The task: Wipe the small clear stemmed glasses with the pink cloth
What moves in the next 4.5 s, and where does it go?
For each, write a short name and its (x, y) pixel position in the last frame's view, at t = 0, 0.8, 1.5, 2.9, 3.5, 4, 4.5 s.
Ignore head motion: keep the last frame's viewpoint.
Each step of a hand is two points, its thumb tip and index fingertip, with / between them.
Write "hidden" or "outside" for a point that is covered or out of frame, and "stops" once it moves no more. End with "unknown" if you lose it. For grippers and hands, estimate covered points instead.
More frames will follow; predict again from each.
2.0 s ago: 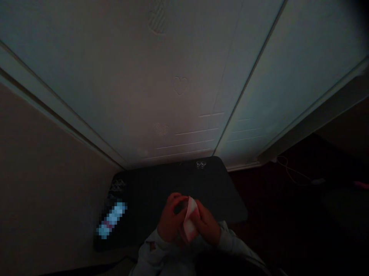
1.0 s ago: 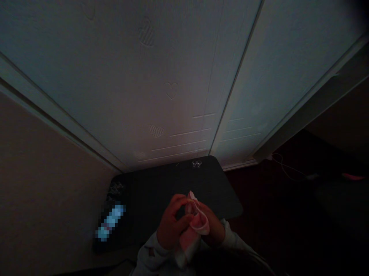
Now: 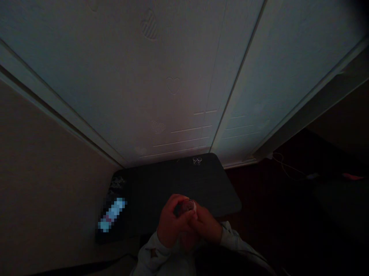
pink cloth: (190, 234) (194, 219) (194, 221) (193, 223) (192, 226) (190, 228) (192, 215)
left hand: (191, 211)/(189, 201) (181, 203)/(181, 197) (184, 203)/(183, 200) (188, 209)/(189, 203) (187, 207)/(189, 202) (183, 210)/(182, 201) (189, 215)/(186, 204)
right hand: (186, 215)/(183, 213) (196, 211)/(190, 208) (202, 207)/(194, 207) (195, 212)/(187, 213) (189, 220)/(183, 217) (183, 216)/(180, 215) (189, 207)/(186, 205)

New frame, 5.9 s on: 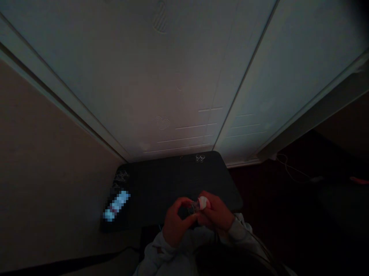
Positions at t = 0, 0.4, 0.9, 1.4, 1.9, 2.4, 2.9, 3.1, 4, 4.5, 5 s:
pink cloth: (202, 210) (200, 213) (200, 212) (199, 211) (193, 218) (194, 215) (196, 211) (193, 215) (193, 209) (190, 208) (188, 209)
small clear stemmed glass: (193, 207) (193, 207) (193, 207) (191, 204) (189, 208) (186, 202) (188, 207) hidden hidden hidden hidden
left hand: (196, 215)/(193, 204) (196, 213)/(192, 205) (197, 213)/(193, 204) (193, 210)/(189, 202) (194, 210)/(189, 206) (185, 204)/(184, 196) (189, 208)/(188, 200) (189, 206)/(188, 202) (193, 223)/(184, 191) (196, 218)/(197, 204) (188, 218)/(189, 209)
right hand: (198, 206)/(201, 208) (195, 210)/(194, 214) (195, 209)/(192, 214) (197, 208)/(193, 199) (191, 211)/(185, 210) (195, 204)/(186, 202) (203, 195)/(191, 206) (195, 203)/(185, 206) (195, 204)/(196, 191) (192, 211)/(190, 197) (192, 211)/(190, 199)

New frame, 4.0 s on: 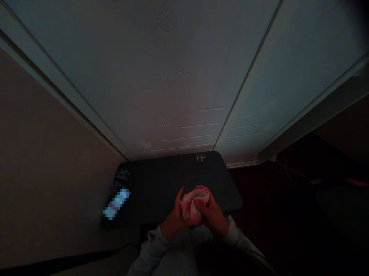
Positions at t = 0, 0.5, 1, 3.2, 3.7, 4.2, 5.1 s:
pink cloth: (194, 205) (191, 205) (189, 206) (175, 200) (180, 205) (181, 206) (182, 208)
small clear stemmed glass: hidden hidden hidden (202, 190) (188, 199) (195, 204) (187, 202)
left hand: (194, 219)/(185, 188) (197, 214)/(198, 201) (189, 215)/(190, 206) (174, 196)/(180, 188) (181, 199)/(185, 196) unknown
right hand: (196, 200)/(197, 188) (194, 207)/(192, 194) (193, 207)/(191, 196) (202, 198)/(199, 194) (188, 213)/(184, 205) (191, 207)/(189, 200) (189, 203)/(185, 200)

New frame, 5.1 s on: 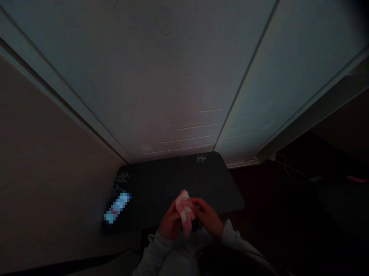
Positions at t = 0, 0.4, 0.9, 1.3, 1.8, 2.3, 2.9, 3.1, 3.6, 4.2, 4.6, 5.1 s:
pink cloth: (184, 211) (185, 212) (181, 211) (182, 213) (184, 214) (185, 212) (182, 203) (186, 208) (184, 214) (182, 215) (182, 215) (185, 215)
small clear stemmed glass: (190, 204) (188, 205) (189, 205) (189, 204) (189, 204) (188, 206) (188, 208) (188, 209) (187, 210) (187, 211) hidden hidden
left hand: (185, 214)/(183, 194) (188, 219)/(186, 200) (181, 213)/(182, 201) (181, 213)/(180, 208) (181, 216)/(180, 211) (184, 216)/(186, 212) (183, 215)/(186, 197) (186, 219)/(191, 206) (186, 210)/(186, 209) (184, 213)/(184, 216) (184, 212)/(184, 213) (187, 213)/(186, 214)
right hand: (191, 205)/(187, 202) (189, 212)/(184, 208) (190, 217)/(185, 207) (190, 217)/(186, 210) (188, 210)/(188, 211) (188, 206)/(190, 210) (189, 207)/(189, 211) (190, 206)/(190, 211) (189, 205)/(189, 210) (189, 217)/(187, 207) (188, 210)/(192, 212) (188, 208)/(188, 208)

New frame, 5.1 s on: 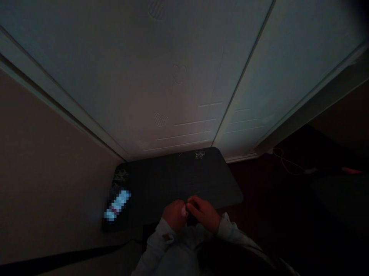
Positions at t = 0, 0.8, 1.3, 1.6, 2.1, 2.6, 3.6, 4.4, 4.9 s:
left hand: (186, 210)/(185, 211) (185, 211)/(184, 214) (183, 211)/(183, 215) (186, 213)/(187, 215) (187, 215)/(185, 218) (185, 215)/(183, 218) (180, 210)/(182, 207) (183, 208)/(181, 200) (184, 216)/(186, 201)
right hand: (187, 206)/(187, 205) (187, 211)/(182, 206) (185, 209)/(184, 210) (188, 218)/(182, 208) (188, 215)/(187, 211) (188, 219)/(185, 212) (183, 218)/(188, 214) (190, 209)/(190, 207) (192, 206)/(191, 205)

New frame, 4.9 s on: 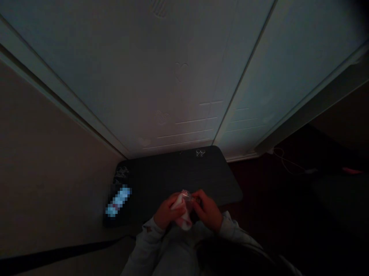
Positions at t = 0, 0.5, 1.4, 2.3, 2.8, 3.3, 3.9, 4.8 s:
small clear stemmed glass: (188, 199) (189, 200) (186, 199) (188, 199) (186, 197) (190, 201) (190, 204) (193, 205)
left hand: (184, 211)/(187, 197) (183, 207)/(187, 202) (176, 201)/(178, 198) (180, 202)/(183, 199) (181, 200)/(182, 198) (186, 203)/(187, 199) (187, 207)/(189, 203) (189, 209)/(189, 208)

